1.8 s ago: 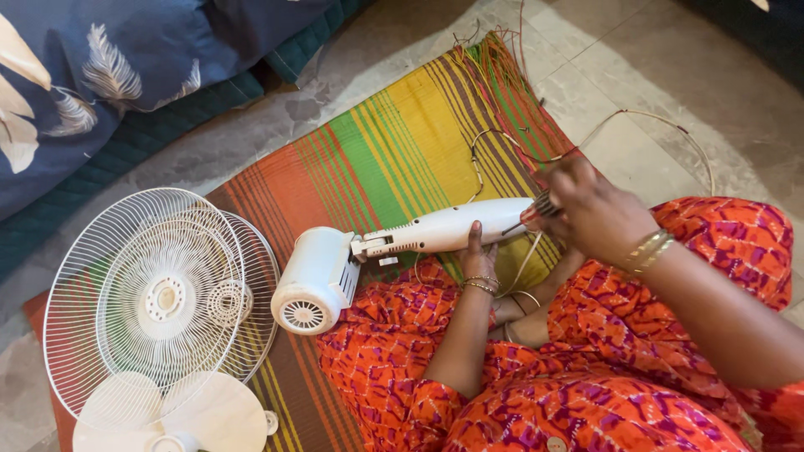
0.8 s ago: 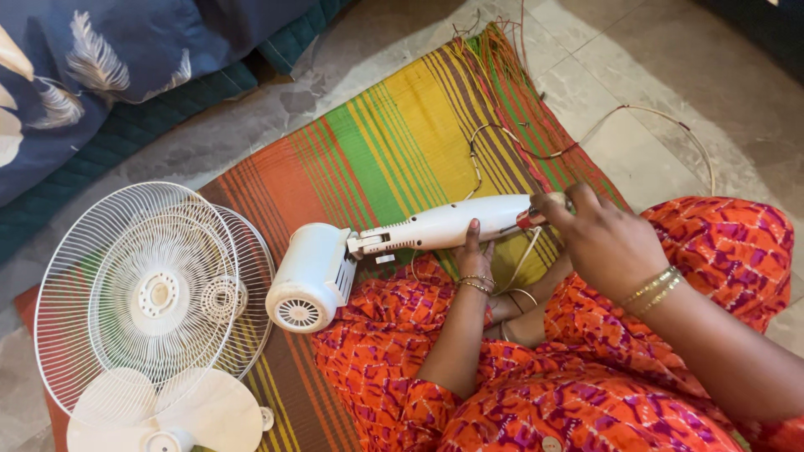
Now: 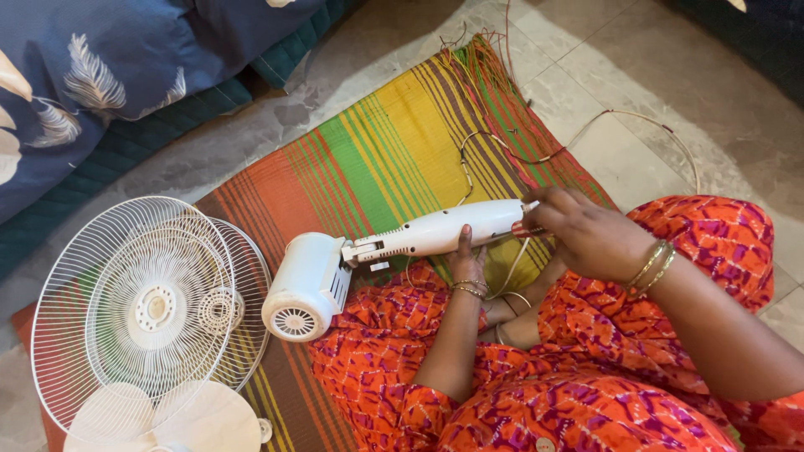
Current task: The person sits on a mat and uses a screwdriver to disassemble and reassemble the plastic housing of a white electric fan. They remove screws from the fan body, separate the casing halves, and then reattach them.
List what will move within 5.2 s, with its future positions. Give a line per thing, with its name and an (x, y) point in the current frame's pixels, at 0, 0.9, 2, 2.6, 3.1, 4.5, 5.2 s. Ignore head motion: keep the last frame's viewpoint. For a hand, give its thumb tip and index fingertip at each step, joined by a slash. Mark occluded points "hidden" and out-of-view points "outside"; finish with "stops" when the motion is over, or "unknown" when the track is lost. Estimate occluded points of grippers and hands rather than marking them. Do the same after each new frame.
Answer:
screwdriver with stars-and-stripes handle: (525, 226) (524, 232) (552, 224) (543, 234) (504, 243) (410, 280) (411, 278)
left hand: (468, 228)/(451, 226) (468, 228)/(450, 227) (458, 248)/(478, 245) (459, 252)/(464, 256) (415, 266)/(418, 267) (397, 279)/(410, 262) (396, 276)/(408, 262)
right hand: (539, 257)/(526, 216) (541, 263)/(531, 245) (593, 237)/(588, 216) (571, 241)/(582, 198) (527, 251)/(543, 216) (444, 322)/(419, 290) (423, 302)/(440, 263)

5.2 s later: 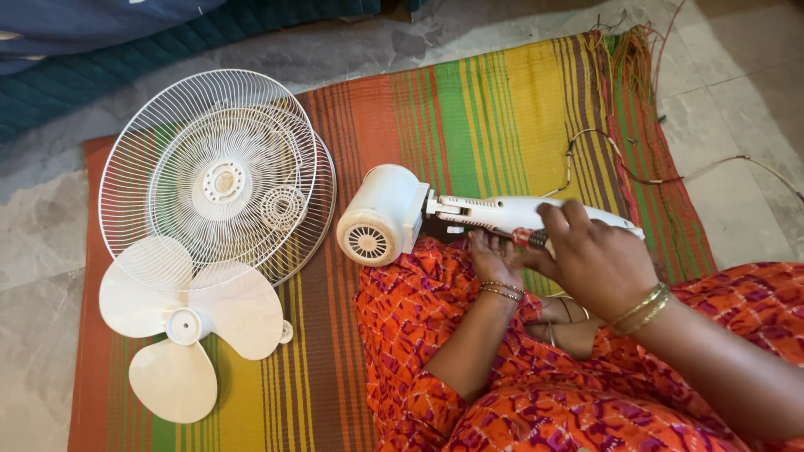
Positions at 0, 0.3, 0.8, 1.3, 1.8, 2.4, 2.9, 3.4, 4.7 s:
screwdriver with stars-and-stripes handle: (521, 236) (517, 237) (518, 236) (521, 240) (535, 208) (574, 191) (552, 193) (529, 197) (518, 203)
left hand: (469, 234)/(481, 226) (471, 234)/(482, 225) (517, 226)/(508, 221) (516, 220)/(508, 216) (517, 217)/(495, 210) (517, 214)/(485, 204) (516, 213)/(487, 204) (516, 215)/(490, 204) (513, 212)/(494, 206)
right hand: (527, 263)/(556, 232) (547, 274)/(526, 241) (541, 269)/(514, 237) (553, 275)/(519, 256) (543, 230)/(538, 204) (590, 207)/(592, 194) (566, 211)/(563, 198) (535, 212)/(533, 186) (538, 233)/(520, 221)

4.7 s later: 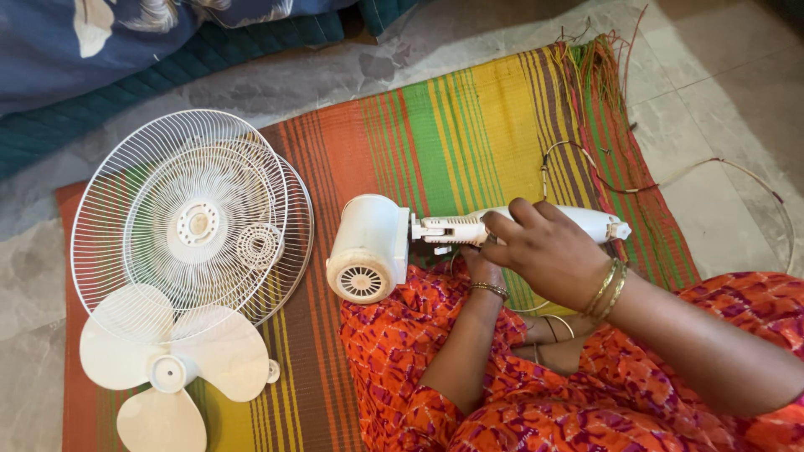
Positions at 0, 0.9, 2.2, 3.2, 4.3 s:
screwdriver with stars-and-stripes handle: (491, 231) (514, 229) (504, 211) (514, 206) (506, 216)
left hand: (494, 228)/(476, 222) (498, 231)/(483, 227) (482, 249)/(473, 214) (488, 248)/(478, 210) (490, 247)/(480, 211)
right hand: (513, 260)/(495, 248) (501, 228)/(544, 224) (529, 239)/(531, 239) (482, 220)/(504, 183) (514, 233)/(506, 212)

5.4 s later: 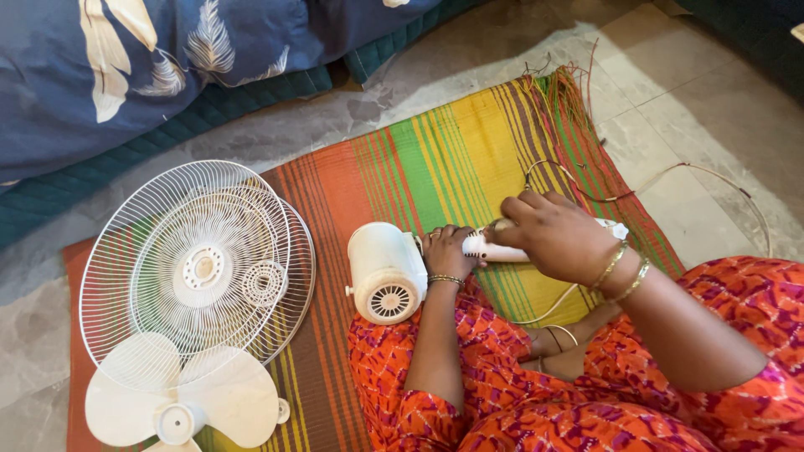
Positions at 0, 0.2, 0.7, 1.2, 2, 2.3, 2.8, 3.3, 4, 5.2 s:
screwdriver with stars-and-stripes handle: (499, 229) (501, 230) (503, 232) (500, 229) hidden hidden (592, 196) (637, 184) (701, 150) (681, 168)
left hand: (484, 266)/(472, 232) (485, 265)/(473, 232) (483, 264)/(473, 232) (485, 262)/(472, 230) (484, 261)/(474, 231) (487, 263)/(473, 229) (486, 264)/(472, 228) (481, 251)/(468, 233) (467, 224)/(463, 218) (571, 266)/(592, 212)
right hand: (502, 252)/(491, 238) (492, 258)/(489, 212) (487, 259)/(483, 213) (497, 252)/(509, 219) (501, 268)/(486, 216) (513, 245)/(507, 228) (626, 209)/(618, 183) (684, 170)/(696, 160) (755, 145)/(771, 136) (721, 153)/(736, 142)

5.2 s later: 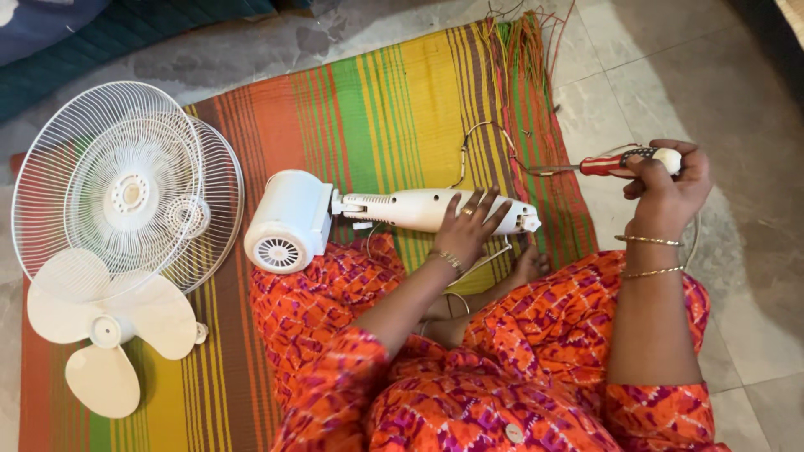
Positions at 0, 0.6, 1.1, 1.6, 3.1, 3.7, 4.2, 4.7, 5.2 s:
white fan body with motor: (400, 210) (393, 205) (356, 210) (338, 202) (331, 205) (344, 204) (357, 197) (349, 203) (317, 203)
screwdriver with stars-and-stripes handle: (605, 166) (573, 172) (531, 217) (510, 233) stops
white plastic casing half: hidden hidden (487, 222) (469, 201) (450, 214) (408, 227) (408, 219) (404, 227) (376, 233)
left hand: (484, 249)/(511, 198) (481, 225)/(492, 172) (449, 228)/(456, 162) (411, 221)/(413, 150) (394, 225)/(387, 212) (400, 236)/(392, 231) (371, 221)/(364, 205) (324, 228)/(333, 207) (277, 224)/(298, 188)
right hand: (641, 157)/(659, 147) (626, 154)/(608, 163) (542, 190)/(551, 192) (492, 185)/(483, 181) (420, 236)/(414, 198) (427, 220)/(423, 201) (430, 224)/(422, 203) (428, 224)/(424, 217) (393, 224)/(395, 219)

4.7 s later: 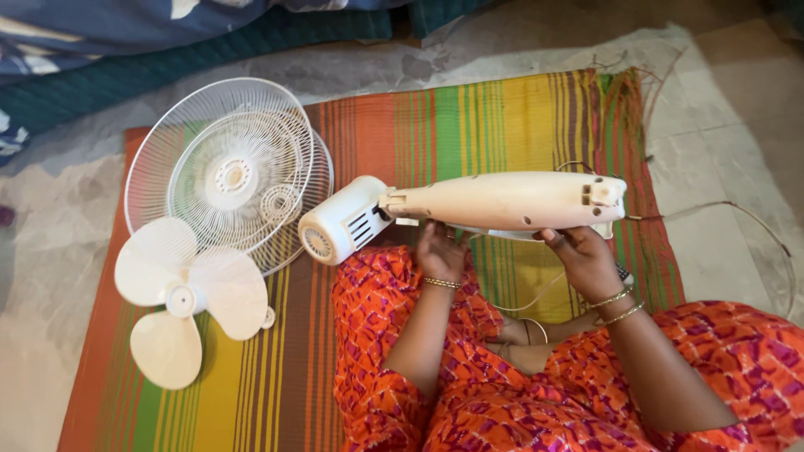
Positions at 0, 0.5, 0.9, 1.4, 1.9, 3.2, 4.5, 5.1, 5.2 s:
white fan body with motor: (462, 203) (439, 196) (436, 191) (439, 190) (439, 192) (437, 195) (443, 202) (454, 209) (457, 210)
white plastic casing half: (513, 235) (490, 234) (485, 230) (481, 228) (479, 231) (494, 231) hidden hidden hidden
left hand: (430, 223)/(434, 208) (386, 213)/(408, 183) (384, 210)/(410, 182) (382, 209)/(410, 182) (383, 210)/(410, 183) (386, 209)/(411, 183) (387, 200)/(409, 185) (406, 205)/(426, 190) (408, 206)/(429, 191)
right hand: (545, 233)/(537, 227) (524, 223)/(518, 222) (517, 218)/(518, 224) (527, 230)/(530, 215) (506, 226)/(522, 206) (558, 218)/(594, 165) (577, 226)/(606, 189) (593, 215)/(603, 204) (596, 222)/(613, 202)

